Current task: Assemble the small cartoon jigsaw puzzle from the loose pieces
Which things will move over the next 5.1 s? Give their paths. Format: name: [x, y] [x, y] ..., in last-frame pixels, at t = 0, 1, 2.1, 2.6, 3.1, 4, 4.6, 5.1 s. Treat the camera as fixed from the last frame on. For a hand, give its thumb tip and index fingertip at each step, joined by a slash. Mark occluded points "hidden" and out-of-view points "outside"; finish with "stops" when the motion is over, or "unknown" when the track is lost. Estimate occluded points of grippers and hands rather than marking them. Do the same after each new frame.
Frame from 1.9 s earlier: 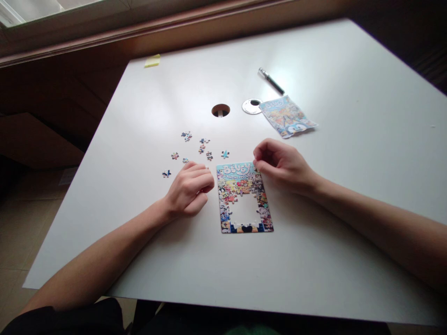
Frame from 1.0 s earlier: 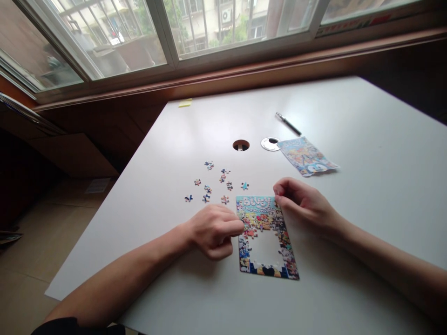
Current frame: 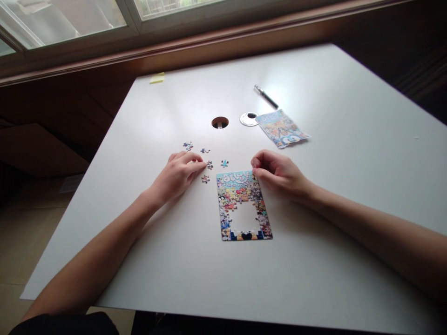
small orange and blue jigsaw piece: [203, 163] [205, 172] [238, 206] [237, 205] [237, 206] [205, 167] [193, 163] [194, 162]
left hand: [199, 168]/[209, 168] [205, 175]/[205, 174] [228, 210]/[235, 211] [230, 211]/[236, 211] [229, 210]/[236, 210] [203, 171]/[207, 172] [190, 162]/[195, 160] [171, 153]/[174, 155]
right hand: [254, 171]/[257, 171] [249, 179]/[251, 176] [254, 204]/[256, 208] [254, 204]/[256, 207] [254, 204]/[256, 207] [252, 181]/[250, 181] [253, 168]/[254, 171] [252, 167]/[253, 171]

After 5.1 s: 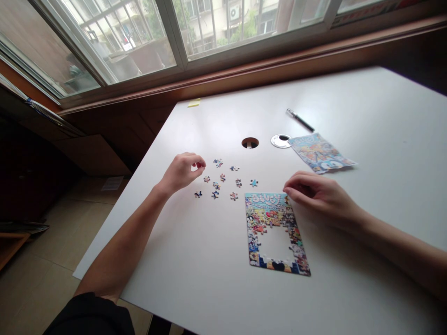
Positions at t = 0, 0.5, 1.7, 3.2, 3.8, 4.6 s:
small pink multicoloured jigsaw piece: [207, 180] [207, 180] [207, 180] [207, 179] [208, 178] [263, 227]
left hand: [203, 168]/[206, 170] [203, 170]/[202, 173] [207, 172]/[211, 173] [207, 181]/[205, 181] [206, 180]/[206, 179] [263, 229]/[260, 227]

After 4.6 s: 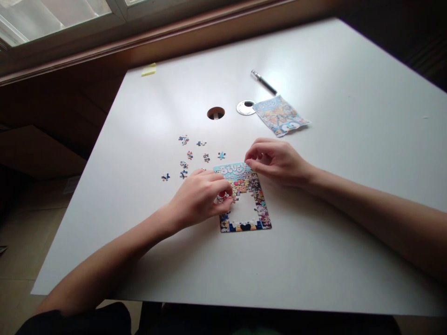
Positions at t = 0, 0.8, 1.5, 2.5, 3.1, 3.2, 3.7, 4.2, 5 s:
small pink multicoloured jigsaw piece: [231, 196] [234, 191] [177, 151] [172, 153] hidden hidden hidden hidden hidden
small black and white patterned jigsaw piece: [207, 158] [207, 158] [207, 158] [207, 158] [207, 158] [207, 158] [206, 157] [198, 162] [198, 161]
left hand: [231, 199]/[228, 197] [231, 193]/[229, 191] [177, 154]/[177, 153] [169, 154]/[171, 156] [185, 157]/[191, 150] [188, 160]/[191, 152] [192, 166]/[206, 159] [191, 163]/[200, 159] [189, 163]/[193, 163]
right hand: [249, 161]/[249, 164] [240, 192]/[240, 188] [249, 165]/[249, 166] [249, 156]/[262, 166] stops

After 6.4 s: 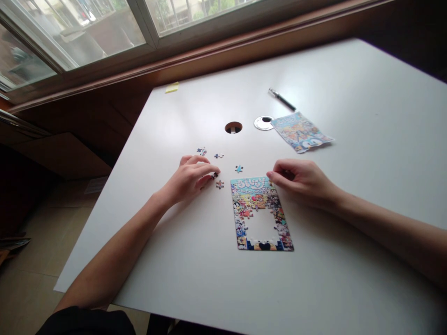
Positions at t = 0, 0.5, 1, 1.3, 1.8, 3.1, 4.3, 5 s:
small black and white patterned jigsaw piece: [216, 175] [215, 179] [216, 179] [233, 188] [257, 207] [257, 212] stops
left hand: [209, 176]/[219, 174] [212, 179]/[216, 178] [209, 179]/[211, 180] [226, 188]/[228, 186] [247, 205]/[255, 202] [252, 215]/[252, 211] [241, 217]/[251, 221] [240, 219]/[252, 220]
right hand: [268, 175]/[281, 184] [267, 175]/[281, 185] [268, 175]/[280, 185] [267, 184]/[272, 184] [264, 207]/[265, 200] [268, 211]/[269, 213] stops

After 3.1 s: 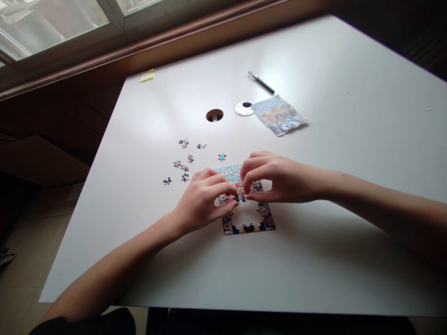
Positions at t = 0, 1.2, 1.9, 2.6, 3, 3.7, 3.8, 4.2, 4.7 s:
left hand: [236, 200]/[236, 196] [225, 203]/[235, 206] [225, 205]/[236, 205] stops
right hand: [250, 194]/[251, 197] [254, 196]/[255, 199] [253, 195]/[254, 199] [252, 195]/[254, 198] [253, 195]/[252, 199] [258, 197]/[256, 206] [260, 197]/[258, 207] [259, 196]/[262, 206] [260, 197]/[263, 206]

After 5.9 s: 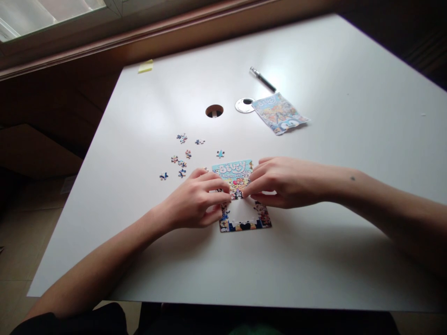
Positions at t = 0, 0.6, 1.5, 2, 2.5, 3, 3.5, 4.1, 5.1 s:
left hand: [220, 204]/[231, 205] [220, 203]/[230, 204] [208, 186]/[210, 189] [222, 203]/[235, 197] [223, 204]/[235, 199] [227, 215]/[240, 197] [166, 147]/[166, 146] [170, 150]/[175, 151] [191, 162]/[190, 159]
right hand: [257, 195]/[256, 205] [258, 193]/[242, 204] [256, 154]/[260, 151] stops

